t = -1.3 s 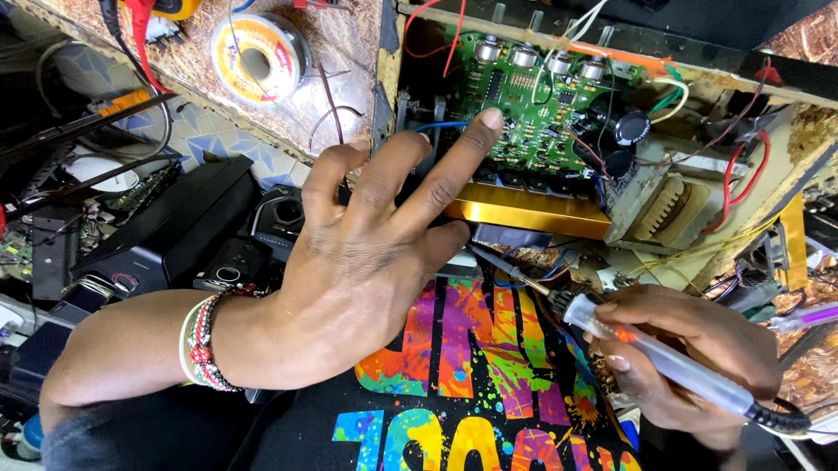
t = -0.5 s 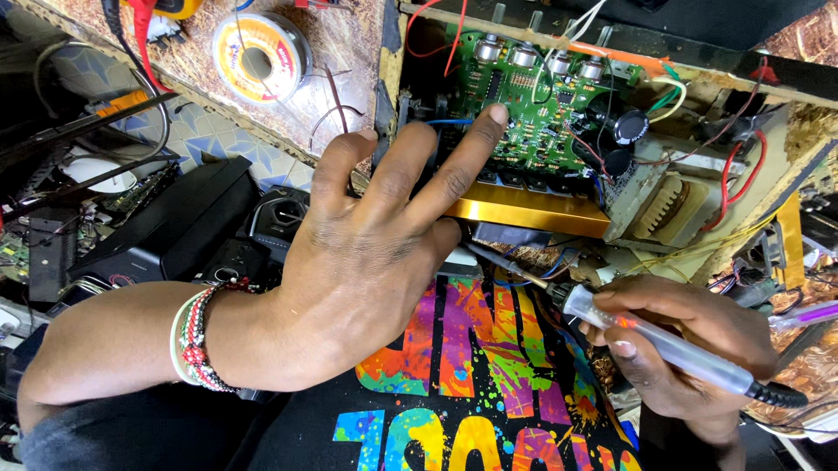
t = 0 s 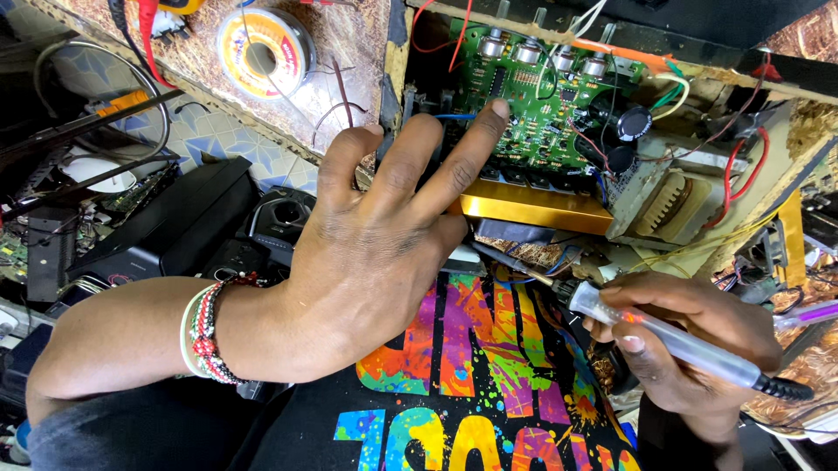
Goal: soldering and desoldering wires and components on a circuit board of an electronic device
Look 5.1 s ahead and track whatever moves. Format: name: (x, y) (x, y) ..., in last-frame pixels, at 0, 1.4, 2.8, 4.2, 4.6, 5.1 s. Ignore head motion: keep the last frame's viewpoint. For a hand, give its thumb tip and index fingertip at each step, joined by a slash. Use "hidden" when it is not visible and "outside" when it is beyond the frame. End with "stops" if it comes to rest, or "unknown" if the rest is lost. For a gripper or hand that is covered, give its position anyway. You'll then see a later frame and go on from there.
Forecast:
soldering iron with translucent handle: (618, 318) (621, 314) (613, 321) (634, 332) (678, 348) (720, 349)
blue wire: (446, 116) (449, 117) (451, 118) (454, 105) (423, 113) (371, 164)
brown wire: (343, 94) (344, 96) (345, 96) (345, 82) (362, 112) (381, 147)
left hand: (435, 201)/(441, 199) (441, 207)/(433, 236) (435, 208)/(430, 240) (440, 216)/(434, 235) (476, 287)/(467, 270) (366, 339)/(388, 309)
right hand: (618, 320)/(613, 287) (627, 312)/(617, 278) (613, 321)/(596, 305) (641, 332)/(628, 295) (705, 354)/(673, 361) (738, 350)/(691, 342)

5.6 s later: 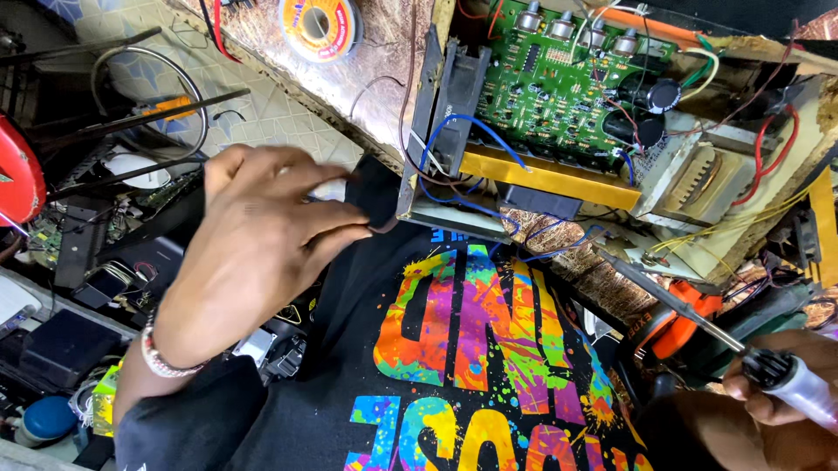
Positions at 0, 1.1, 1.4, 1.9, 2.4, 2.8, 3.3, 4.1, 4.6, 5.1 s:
soldering iron with translucent handle: (766, 368) (748, 381) (725, 374) (668, 292) (659, 283) (667, 278) (649, 282) (680, 321) (676, 312) (641, 276)
blue wire: (443, 126) (469, 133) (475, 141) (498, 120) (494, 126) (488, 135) stops
brown wire: (403, 118) (403, 118) (403, 118) (408, 95) (412, 72) (411, 83) (407, 92) (419, 66) (418, 70) (431, 98)
left hand: (370, 241)/(367, 220) (542, 246)/(546, 228) (489, 213)/(501, 206) (484, 181)/(474, 197) (485, 193)/(469, 197) (486, 190)/(464, 208) (495, 196)/(466, 218) (479, 185)/(476, 204) (485, 180)/(467, 206) (489, 183)/(462, 205)
right hand: (736, 353)/(737, 376) (757, 406)/(723, 396) (761, 395)/(702, 375) (680, 304)/(665, 271) (667, 292)/(648, 262) (677, 277)/(662, 256) (654, 282)/(644, 260) (724, 351)/(701, 311) (713, 340)/(693, 305) (638, 296)/(630, 274)

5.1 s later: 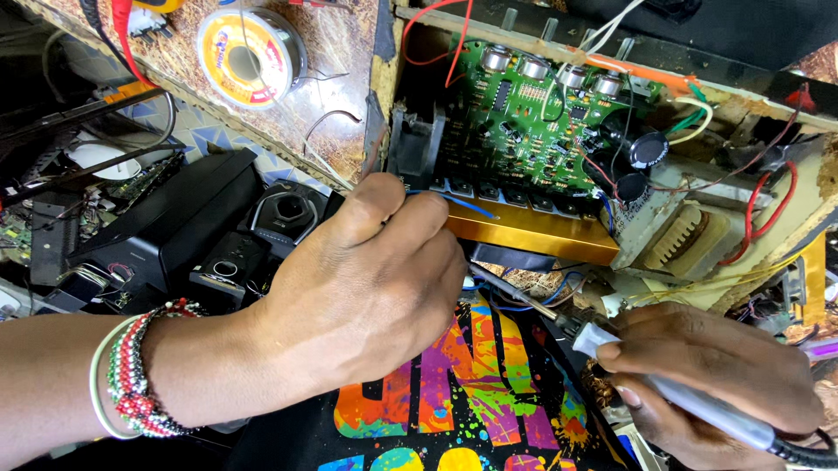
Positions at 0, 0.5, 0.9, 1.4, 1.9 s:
soldering iron with translucent handle: (615, 356) (614, 351) (614, 348) (618, 347) (616, 338)
right hand: (611, 378)/(603, 352) (611, 369)/(583, 352) (614, 365)/(581, 361) (614, 361)/(588, 373) (627, 367)/(593, 359)

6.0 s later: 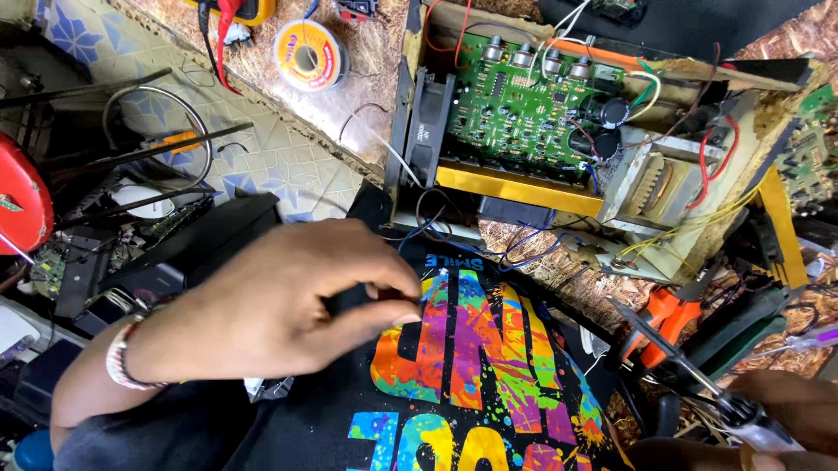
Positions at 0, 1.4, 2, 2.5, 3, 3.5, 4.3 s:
soldering iron with translucent handle: (733, 408) (550, 204) (575, 188) (638, 180) (644, 203) (631, 236) (744, 235)
blue wire: (416, 233) (419, 193) (388, 252) (396, 245) (386, 193) (465, 253) (533, 231)
brown wire: (395, 157) (395, 157) (395, 157) (395, 157) (391, 159) (429, 147) (511, 122)
left hand: (414, 324)/(416, 305) (432, 173)/(392, 173) (407, 288)/(412, 207) (393, 213)/(406, 201) (387, 186)/(385, 169) (435, 228)/(452, 206) (509, 230)/(521, 217)
right hand: (751, 469)/(746, 451) (455, 263)/(487, 247) (472, 252)/(484, 239) (500, 251)/(532, 234) (513, 234)/(552, 235) (543, 273)/(537, 270) (545, 266)/(605, 290)

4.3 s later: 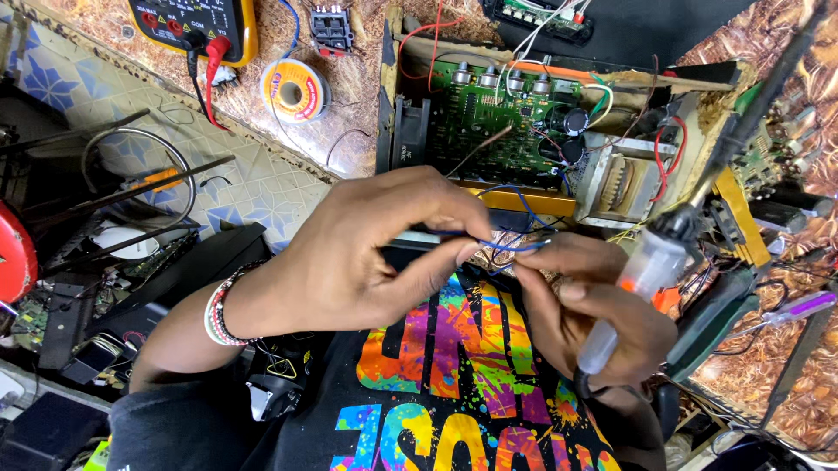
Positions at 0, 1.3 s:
soldering iron with translucent handle: (674, 233) (615, 249)
brown wire: (474, 150) (379, 126)
left hand: (478, 246)/(486, 234) (457, 195)/(446, 203)
right hand: (518, 274)/(568, 290) (533, 261)/(533, 263)

